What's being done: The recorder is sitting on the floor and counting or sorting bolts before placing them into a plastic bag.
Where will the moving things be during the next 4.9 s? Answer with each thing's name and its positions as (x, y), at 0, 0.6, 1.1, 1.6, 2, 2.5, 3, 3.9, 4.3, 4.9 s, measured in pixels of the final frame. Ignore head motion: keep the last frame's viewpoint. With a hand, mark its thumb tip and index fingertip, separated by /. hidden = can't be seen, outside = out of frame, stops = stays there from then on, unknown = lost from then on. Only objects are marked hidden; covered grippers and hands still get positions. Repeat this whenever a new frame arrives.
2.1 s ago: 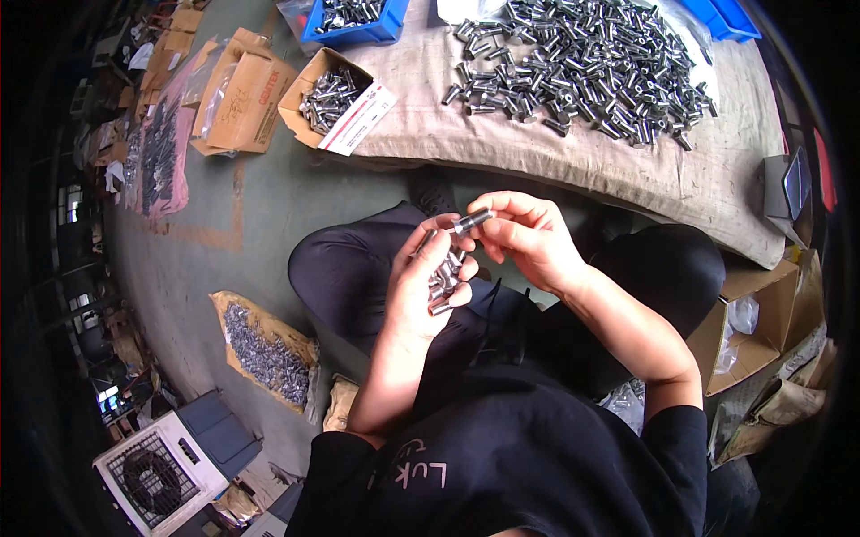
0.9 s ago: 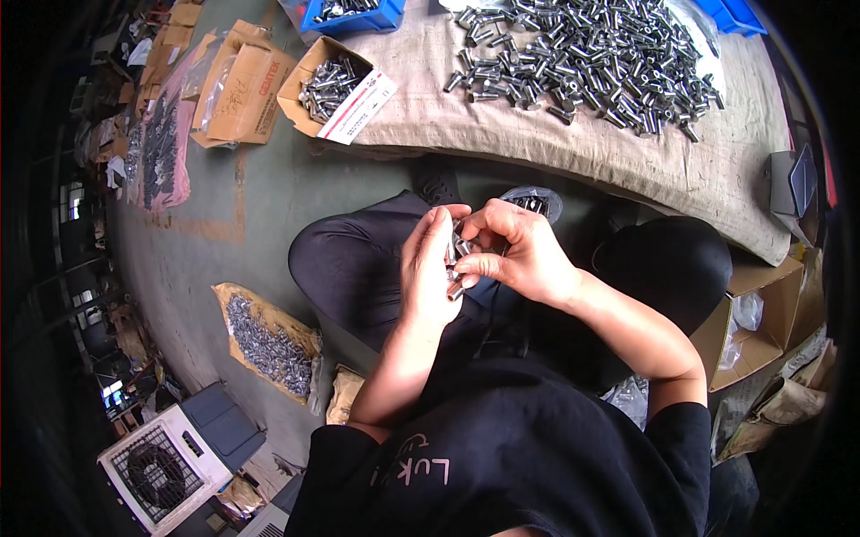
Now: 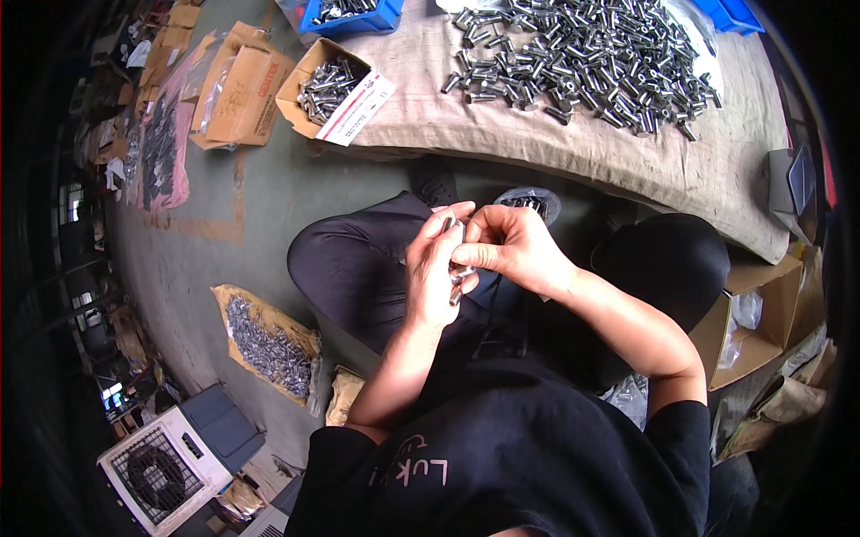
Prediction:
handful of steel bolts: (454, 263) (435, 246) (450, 254) (447, 255) (449, 263) (453, 264) (448, 264) (453, 267) (446, 250) (455, 253)
left hand: (454, 223)/(470, 208) (409, 213)/(435, 212) (428, 218)/(459, 215) (432, 219)/(451, 212) (432, 222)/(453, 219) (445, 218)/(451, 208) (453, 231)/(451, 205) (444, 218)/(454, 210) (456, 227)/(455, 201) (429, 210)/(453, 203)
right hand: (457, 255)/(471, 248) (480, 250)/(472, 241) (461, 248)/(460, 234) (478, 224)/(469, 210) (492, 209)/(480, 202) (470, 229)/(466, 228) (477, 225)/(478, 207) (472, 231)/(474, 215) (484, 217)/(481, 210) (465, 245)/(465, 234)

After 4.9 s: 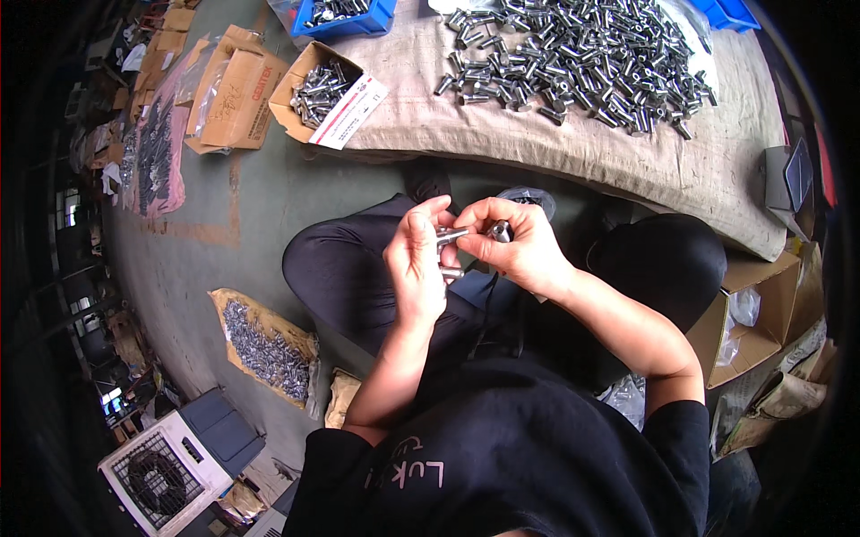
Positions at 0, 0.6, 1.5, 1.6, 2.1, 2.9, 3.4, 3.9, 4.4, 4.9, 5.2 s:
handful of steel bolts: (449, 255) (499, 228) (510, 220) (509, 220) (513, 219) (488, 249) (498, 235) (498, 242) (491, 238) (497, 237) (499, 235)
left hand: (422, 213)/(447, 205) (456, 233)/(444, 204) (425, 219)/(455, 218) (433, 224)/(456, 223) (446, 234)/(446, 203) (412, 214)/(432, 183) (446, 229)/(447, 217) (356, 202)/(412, 178) (384, 233)/(410, 183) (434, 224)/(441, 216) (442, 233)/(440, 211)
right hand: (459, 248)/(459, 236) (471, 227)/(467, 218) (470, 235)/(468, 218) (471, 235)/(469, 213) (473, 232)/(469, 210) (453, 254)/(451, 244) (469, 236)/(464, 218) (485, 213)/(473, 215) (462, 238)/(460, 225) (471, 235)/(465, 217) (475, 232)/(466, 214)

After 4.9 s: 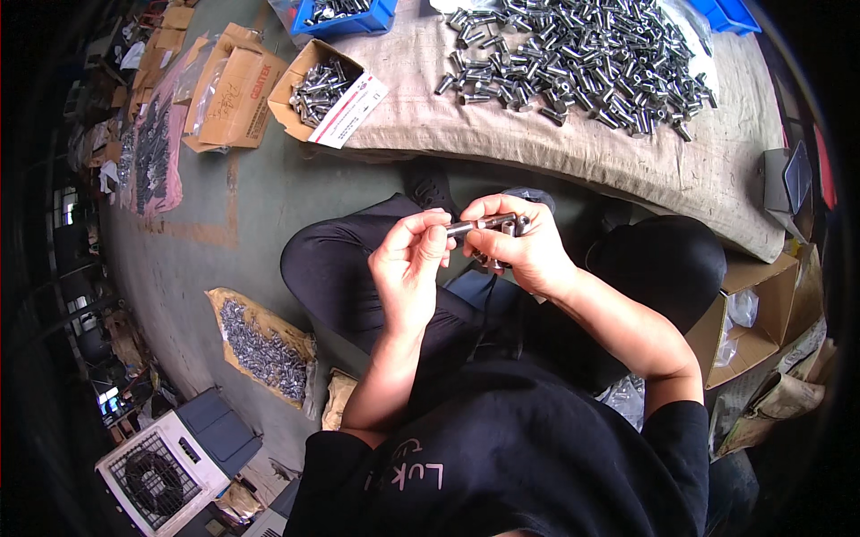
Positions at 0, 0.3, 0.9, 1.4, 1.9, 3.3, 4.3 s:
handful of steel bolts: (499, 238) (500, 236) (500, 237) (497, 241) (506, 248) (523, 217) hidden
left hand: (435, 225)/(442, 216) (444, 234)/(441, 211) (443, 236)/(433, 210) (478, 241)/(465, 210) (483, 244)/(465, 201) (496, 209)/(494, 204) (506, 165)/(490, 160)
right hand: (472, 235)/(466, 218) (477, 232)/(467, 215) (477, 232)/(468, 215) (494, 201)/(476, 208) (497, 198)/(482, 224) (529, 203)/(531, 204) (548, 216)/(561, 219)

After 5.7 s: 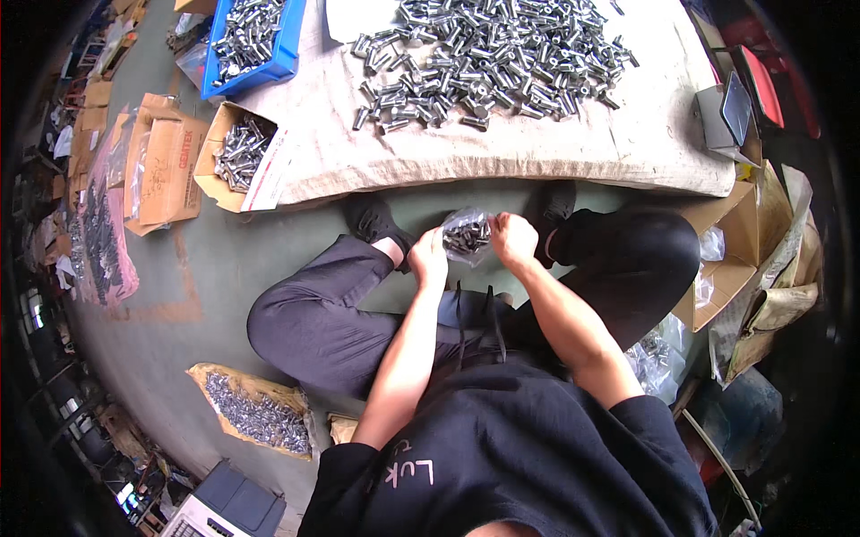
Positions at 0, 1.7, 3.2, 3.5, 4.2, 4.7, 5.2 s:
handful of steel bolts: hidden (388, 88) (385, 99) (365, 87) (354, 108) (426, 229) (423, 264)
left hand: (438, 228)/(439, 226) (418, 103)/(395, 75) (393, 108)/(382, 82) (373, 87)/(369, 73) (334, 79)/(348, 78) (411, 197)/(420, 192) (390, 223)/(417, 226)
right hand: (488, 218)/(500, 228) (488, 236)/(482, 228) (476, 251)/(476, 246) (478, 248)/(475, 244) (472, 232)/(471, 226) (440, 191)/(423, 187) (437, 236)/(415, 211)

